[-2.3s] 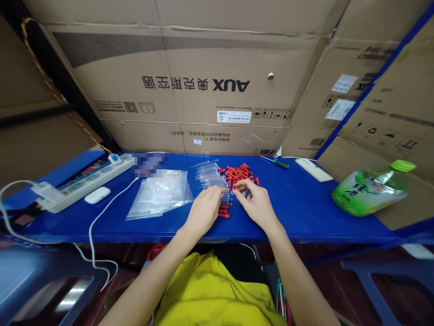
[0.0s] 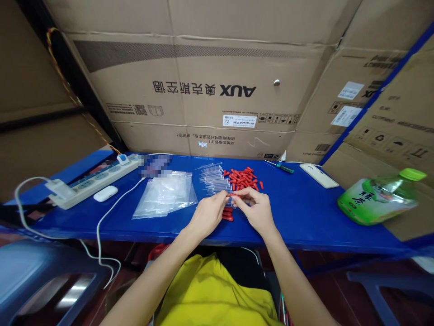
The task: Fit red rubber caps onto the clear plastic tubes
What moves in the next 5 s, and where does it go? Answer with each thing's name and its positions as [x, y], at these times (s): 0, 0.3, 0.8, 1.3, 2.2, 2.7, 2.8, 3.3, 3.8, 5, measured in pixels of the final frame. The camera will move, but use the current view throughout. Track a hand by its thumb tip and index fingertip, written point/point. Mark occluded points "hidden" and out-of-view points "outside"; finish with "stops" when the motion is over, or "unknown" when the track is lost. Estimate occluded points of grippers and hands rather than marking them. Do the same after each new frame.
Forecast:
clear plastic tube: [224, 196] [224, 198] [225, 198] [231, 201] [233, 201] [233, 201] [233, 201] [233, 202] [234, 202] [214, 212]
red rubber cap: [231, 195] [232, 196] [233, 196] [242, 197] [241, 200] [241, 200] [241, 200] [240, 200] [240, 201] [229, 215]
left hand: [227, 199]/[226, 207] [226, 200]/[225, 208] [227, 203]/[227, 209] [235, 204]/[235, 203] [232, 203]/[231, 209] [232, 203]/[230, 209] [231, 203]/[230, 209] [231, 203]/[231, 210] [232, 204]/[231, 211] [224, 212]/[225, 203]
right hand: [233, 198]/[233, 197] [232, 198]/[233, 198] [232, 200]/[232, 198] [240, 200]/[239, 195] [242, 200]/[244, 199] [242, 201]/[243, 200] [242, 201]/[244, 200] [242, 199]/[243, 199] [242, 201]/[243, 201] [226, 219]/[230, 220]

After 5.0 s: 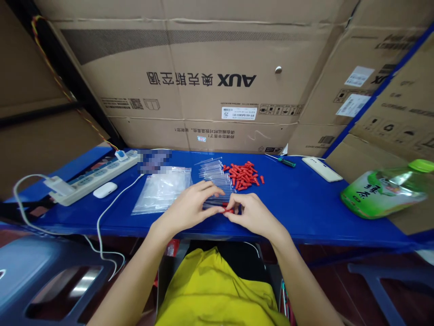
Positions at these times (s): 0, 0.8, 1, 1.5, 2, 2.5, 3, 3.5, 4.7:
clear plastic tube: hidden hidden hidden [244, 183] [242, 182] [230, 190] hidden hidden [226, 193]
red rubber cap: hidden hidden hidden hidden hidden hidden hidden [243, 190] [233, 191]
left hand: [223, 207]/[224, 198] [221, 206]/[224, 203] [221, 207]/[225, 203] [222, 202]/[225, 200] [226, 208]/[226, 202] [231, 196]/[232, 182] [227, 193]/[229, 194] [228, 195]/[233, 195] [228, 196]/[228, 203]
right hand: [225, 214]/[229, 215] [237, 203]/[233, 202] [237, 201]/[236, 203] [252, 184]/[255, 185] [250, 183]/[254, 184] [240, 189]/[243, 190] [248, 187]/[246, 181] [245, 188]/[244, 184] [231, 197]/[234, 191]

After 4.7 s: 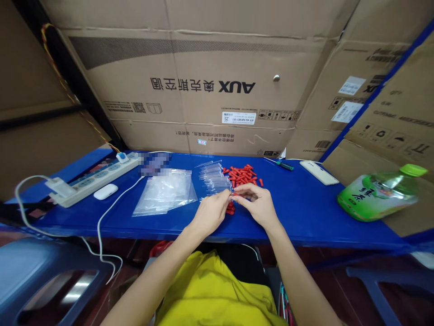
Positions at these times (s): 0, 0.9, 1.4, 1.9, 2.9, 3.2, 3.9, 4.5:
red rubber cap: [233, 194] [241, 198] [237, 195] [237, 196] [240, 196] [239, 197] stops
right hand: [232, 199]/[234, 193] [234, 204]/[237, 197] [235, 198]/[233, 193] [234, 199]/[231, 194] [242, 196]/[242, 192] [241, 198]/[241, 196] [240, 200]/[240, 198] [239, 201]/[237, 198]

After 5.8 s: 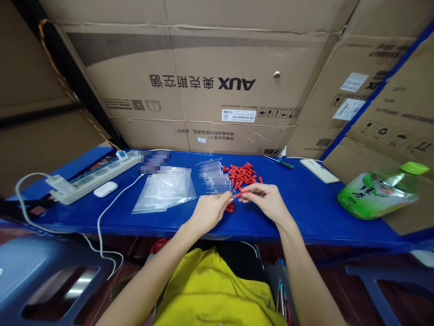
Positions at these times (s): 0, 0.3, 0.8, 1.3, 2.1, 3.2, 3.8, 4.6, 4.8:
clear plastic tube: [231, 197] [232, 198] [230, 199] [218, 195] hidden hidden hidden hidden hidden
red rubber cap: [239, 195] [239, 196] [238, 197] [229, 196] stops
clear plastic tube: hidden hidden hidden hidden hidden [244, 189] [234, 193] [233, 191] [239, 188]
left hand: [231, 200]/[229, 204] [232, 200]/[229, 205] [232, 201]/[228, 205] [222, 195]/[222, 197] [227, 203]/[226, 199] [227, 202]/[225, 199] [228, 202]/[225, 199] [217, 187]/[216, 188] [203, 182]/[205, 179]
right hand: [242, 195]/[241, 193] [241, 196]/[241, 195] [240, 198]/[240, 196] [229, 198]/[229, 195] [234, 198]/[232, 197] [252, 186]/[251, 187] [244, 191]/[243, 194] [245, 187]/[245, 189] [249, 183]/[249, 185]

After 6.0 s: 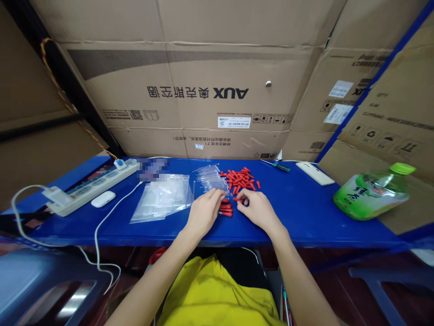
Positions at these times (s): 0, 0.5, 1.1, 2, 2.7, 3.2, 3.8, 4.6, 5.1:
clear plastic tube: [222, 194] [222, 194] [224, 197] [227, 202] [228, 198] stops
red rubber cap: [238, 201] [229, 194] [231, 196] [232, 202] [235, 198] [235, 201] [235, 200] [233, 200] [237, 199]
left hand: [222, 197]/[225, 196] [222, 196]/[222, 201] [223, 199]/[222, 204] [227, 204]/[225, 209] [227, 200]/[229, 199] [226, 202]/[230, 201] [227, 203]/[230, 202] [226, 203]/[231, 203] [227, 203]/[230, 205]
right hand: [240, 203]/[237, 203] [229, 198]/[230, 199] [230, 198]/[232, 198] [232, 204]/[232, 204] [237, 198]/[237, 196] [236, 202]/[238, 200] [236, 201]/[237, 199] [234, 200]/[234, 198] [238, 199]/[240, 199]

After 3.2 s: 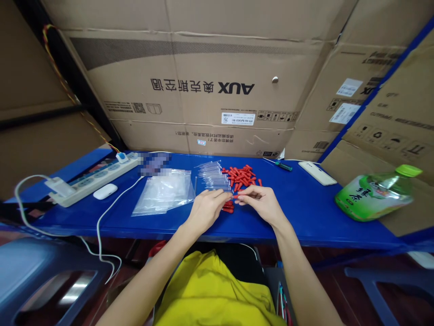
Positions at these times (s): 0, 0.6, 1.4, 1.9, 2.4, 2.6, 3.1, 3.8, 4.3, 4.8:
clear plastic tube: [230, 197] [230, 197] [229, 197] [231, 196] [231, 198] [231, 198] [229, 199] [221, 195] [210, 196] [210, 197]
red rubber cap: [237, 197] [237, 197] [235, 196] [239, 195] [237, 198] [238, 198] [236, 199] [234, 192] [225, 197] [225, 197]
left hand: [228, 199]/[231, 197] [228, 199]/[232, 198] [228, 199]/[232, 199] [228, 199]/[231, 202] [228, 199]/[229, 206] [228, 199]/[228, 206] [229, 200]/[227, 208] [228, 195]/[228, 194] [198, 187]/[200, 185] [196, 188]/[198, 184]
right hand: [238, 198]/[240, 197] [238, 197]/[239, 196] [236, 196]/[236, 195] [240, 196]/[242, 195] [240, 199]/[242, 198] [240, 199]/[241, 199] [238, 200]/[240, 199] [236, 194]/[236, 191] [228, 198]/[227, 197] [246, 193]/[236, 184]

